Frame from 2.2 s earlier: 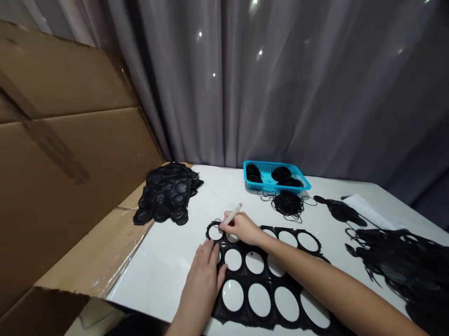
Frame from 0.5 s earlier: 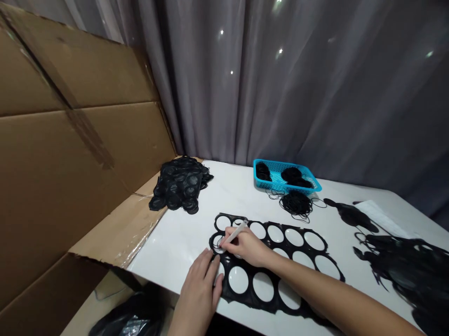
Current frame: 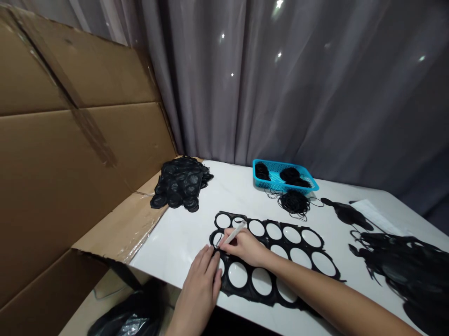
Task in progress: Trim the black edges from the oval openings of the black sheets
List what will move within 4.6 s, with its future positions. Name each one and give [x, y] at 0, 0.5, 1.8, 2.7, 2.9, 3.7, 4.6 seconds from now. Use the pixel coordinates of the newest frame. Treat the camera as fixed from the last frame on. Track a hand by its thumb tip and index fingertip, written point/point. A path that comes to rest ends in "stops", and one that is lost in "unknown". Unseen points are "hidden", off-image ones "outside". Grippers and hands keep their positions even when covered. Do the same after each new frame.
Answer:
white pen-shaped trimming tool: [234, 234] [235, 235] [256, 240] [278, 242] [277, 244] [286, 213] [285, 275]
black rubber sheet with oval openings: [269, 261] [269, 261] [269, 261] [269, 261] [269, 261] [270, 251] [270, 256]
left hand: [218, 270]/[222, 253] [217, 270]/[222, 253] [236, 276]/[241, 257] [253, 278]/[258, 258] [252, 279]/[258, 259] [250, 278]/[258, 260] [251, 313]/[261, 291]
right hand: [223, 245]/[223, 248] [222, 246]/[224, 249] [242, 249]/[246, 253] [263, 247]/[267, 254] [262, 249]/[265, 255] [278, 212]/[277, 218] [267, 278]/[274, 287]

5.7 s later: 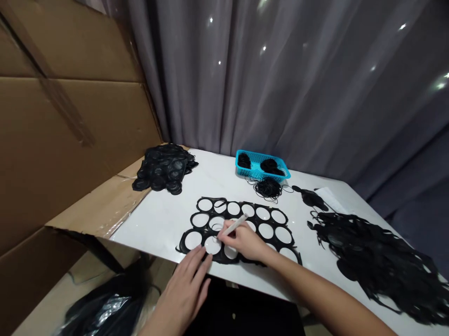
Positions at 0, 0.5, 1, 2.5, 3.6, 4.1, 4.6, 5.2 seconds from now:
white pen-shaped trimming tool: [234, 227] [229, 239] [231, 253] [208, 235] [223, 195] [279, 204] [266, 218] [258, 235]
left hand: [207, 280]/[215, 258] [201, 279]/[210, 259] [198, 278]/[211, 260] [190, 278]/[196, 255] [185, 274]/[193, 256] [233, 245]/[240, 240] [241, 248]/[247, 231] [240, 249]/[248, 231]
right hand: [222, 233]/[227, 239] [213, 250]/[218, 254] [214, 258]/[217, 264] [194, 247]/[198, 251] [218, 198]/[219, 205] [261, 206]/[266, 210] [250, 222]/[257, 227] [250, 226]/[252, 233]

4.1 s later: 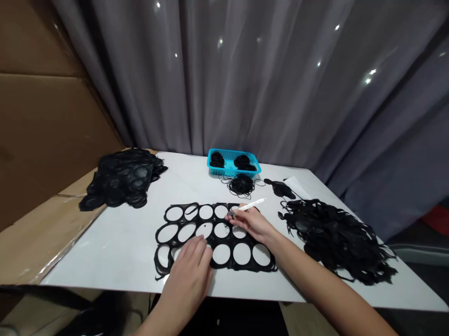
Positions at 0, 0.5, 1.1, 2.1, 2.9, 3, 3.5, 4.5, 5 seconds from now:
white pen-shaped trimming tool: [249, 205] [238, 221] [231, 241] [240, 248] [253, 188] [249, 179] [279, 201] [312, 246] [296, 260]
left hand: [204, 259]/[212, 251] [215, 258]/[221, 239] [215, 259]/[222, 239] [212, 289]/[221, 270] [209, 286]/[221, 269] [210, 290]/[221, 270] [169, 218]/[161, 221] [151, 256]/[166, 251] [254, 285]/[270, 272]
right hand: [231, 210]/[238, 213] [223, 228]/[230, 233] [223, 233]/[225, 240] [223, 258]/[230, 264] [243, 189]/[244, 194] [240, 180]/[243, 184] [259, 201]/[263, 208] [284, 243]/[284, 250] [274, 260]/[277, 266]

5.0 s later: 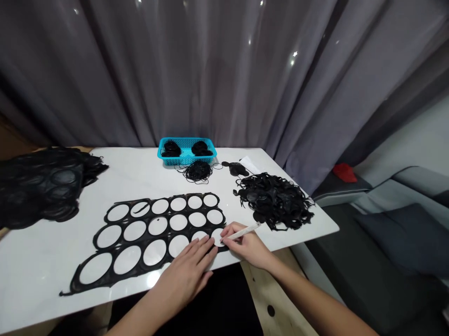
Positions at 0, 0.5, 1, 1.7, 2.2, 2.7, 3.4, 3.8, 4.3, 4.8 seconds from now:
white pen-shaped trimming tool: [242, 232] [239, 239] [250, 195] [230, 215] [227, 216] [223, 195] [218, 207] [237, 171] [210, 196] [208, 201]
left hand: [209, 266]/[222, 250] [207, 267]/[221, 250] [206, 270]/[219, 252] [214, 250]/[216, 231] [209, 251]/[216, 232] [208, 231]/[211, 215] [208, 232]/[211, 216] [207, 234]/[211, 216] [195, 231]/[195, 214] [195, 231]/[196, 214]
right hand: [224, 238]/[227, 243] [223, 242]/[227, 248] [241, 198]/[241, 203] [217, 220]/[216, 224] [223, 207]/[222, 211] [212, 199]/[217, 203] [211, 208]/[210, 211] [232, 170]/[231, 174] [197, 203]/[200, 206] [196, 208]/[197, 211]

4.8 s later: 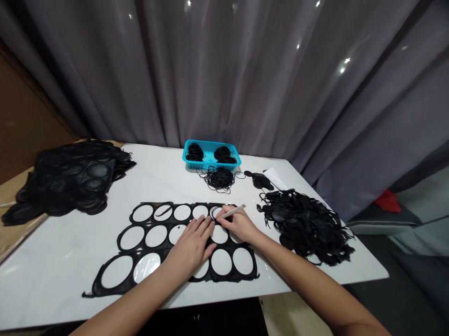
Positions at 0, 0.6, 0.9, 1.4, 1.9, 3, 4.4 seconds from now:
white pen-shaped trimming tool: [232, 212] [256, 183] [237, 227] [237, 239] [257, 199] [247, 280] [222, 268]
left hand: [215, 243]/[217, 224] [214, 248]/[216, 228] [213, 270]/[218, 249] [212, 269]/[218, 248] [213, 279]/[220, 257] [212, 306]/[222, 280] [194, 314]/[201, 284]
right hand: [219, 218]/[219, 222] [243, 186]/[249, 192] [221, 234]/[226, 238] [220, 245]/[220, 249] [243, 199]/[247, 206] [226, 275]/[226, 283] [202, 277]/[204, 285]

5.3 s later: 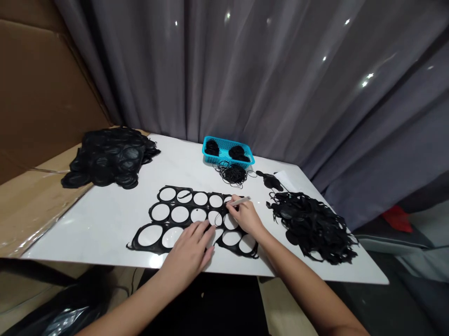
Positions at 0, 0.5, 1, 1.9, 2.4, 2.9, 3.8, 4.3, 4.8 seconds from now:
white pen-shaped trimming tool: [239, 202] [264, 200] [242, 208] [244, 193] [233, 212] [233, 211] [229, 221] [228, 227] [253, 189]
left hand: [211, 248]/[216, 233] [208, 259]/[219, 246] [207, 270]/[222, 252] [184, 249]/[189, 226] [190, 244]/[197, 229] [205, 257]/[212, 233] [198, 253]/[204, 255] [199, 253]/[205, 253] [202, 256]/[207, 253]
right hand: [228, 206]/[231, 211] [243, 199]/[251, 207] [234, 216]/[237, 218] [244, 189]/[245, 185] [217, 215]/[224, 221] [215, 217]/[220, 220] [212, 228]/[214, 231] [212, 230]/[214, 235] [245, 191]/[246, 198]

